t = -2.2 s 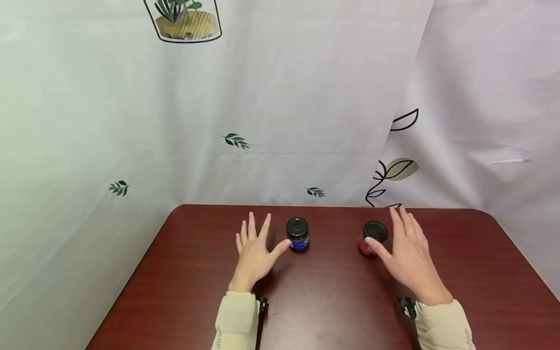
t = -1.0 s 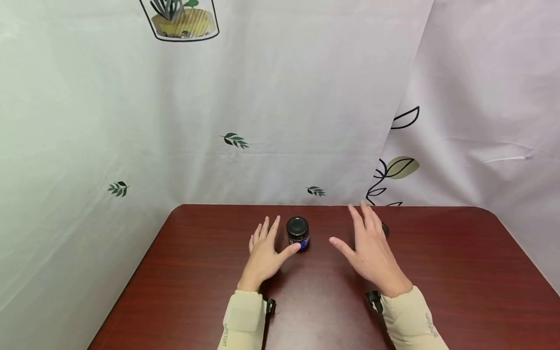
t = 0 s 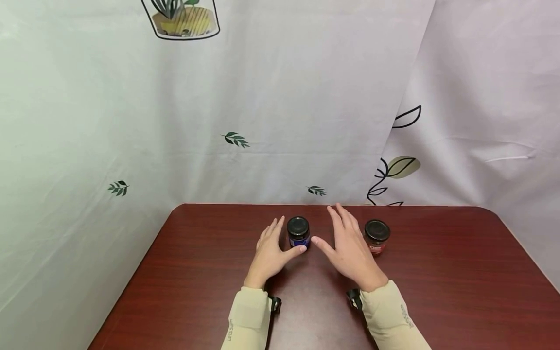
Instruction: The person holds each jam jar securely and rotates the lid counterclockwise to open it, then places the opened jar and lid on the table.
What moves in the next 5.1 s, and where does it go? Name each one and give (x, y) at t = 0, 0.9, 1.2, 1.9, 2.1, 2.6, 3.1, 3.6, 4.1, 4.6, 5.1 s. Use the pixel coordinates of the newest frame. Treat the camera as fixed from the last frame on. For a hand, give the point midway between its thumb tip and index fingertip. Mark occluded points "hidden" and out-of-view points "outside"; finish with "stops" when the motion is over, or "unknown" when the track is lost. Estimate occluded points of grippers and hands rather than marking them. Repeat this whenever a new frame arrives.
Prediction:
right hand: (318, 224) (301, 224) (297, 223) (293, 225) stops

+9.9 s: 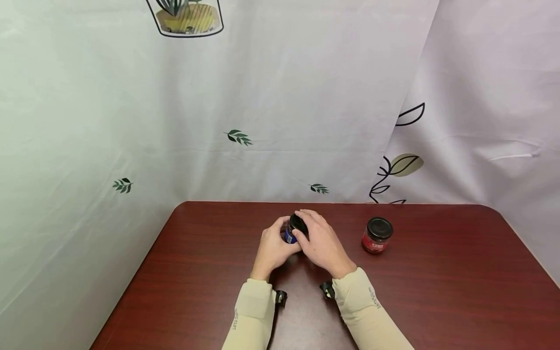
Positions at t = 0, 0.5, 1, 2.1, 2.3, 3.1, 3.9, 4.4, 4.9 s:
black jar lid with white underside: (299, 225) (299, 225) (299, 222) (302, 221) (304, 221) (311, 220) (314, 225) (314, 230) (314, 236)
left hand: (296, 231) (296, 231) (295, 231) (291, 231) (290, 231) (286, 230) stops
right hand: (291, 222) (290, 222) (291, 221) (291, 220) (294, 220) (301, 218) (306, 223) (308, 229) (309, 235)

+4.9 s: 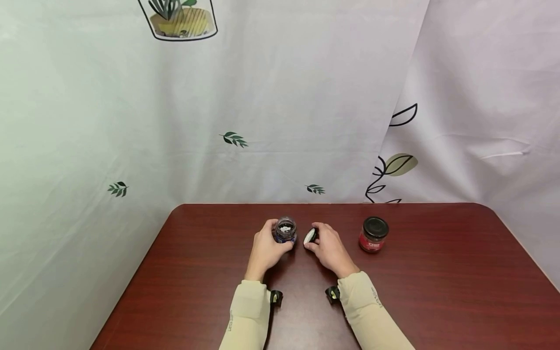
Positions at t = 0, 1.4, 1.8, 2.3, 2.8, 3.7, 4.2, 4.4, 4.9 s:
left hand: (282, 234) (280, 234) (280, 234) (280, 230) (279, 226) (277, 219) (279, 219) (282, 219) (295, 218)
right hand: (306, 236) (310, 239) (310, 240) (309, 237) (312, 228) (328, 221) (339, 218) (345, 217) (359, 216)

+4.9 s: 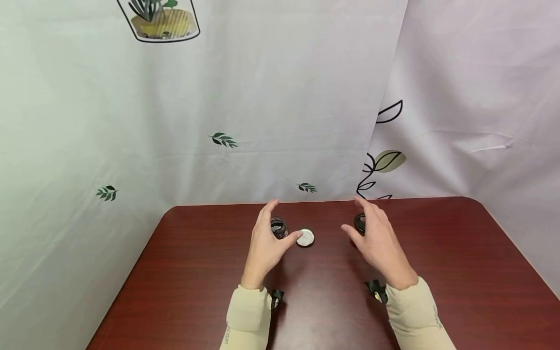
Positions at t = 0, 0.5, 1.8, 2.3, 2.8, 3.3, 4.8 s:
left hand: (285, 217) (304, 217) (344, 228) (354, 231) (358, 231) stops
right hand: (348, 213) (357, 212) (363, 216) (364, 217) (362, 218) stops

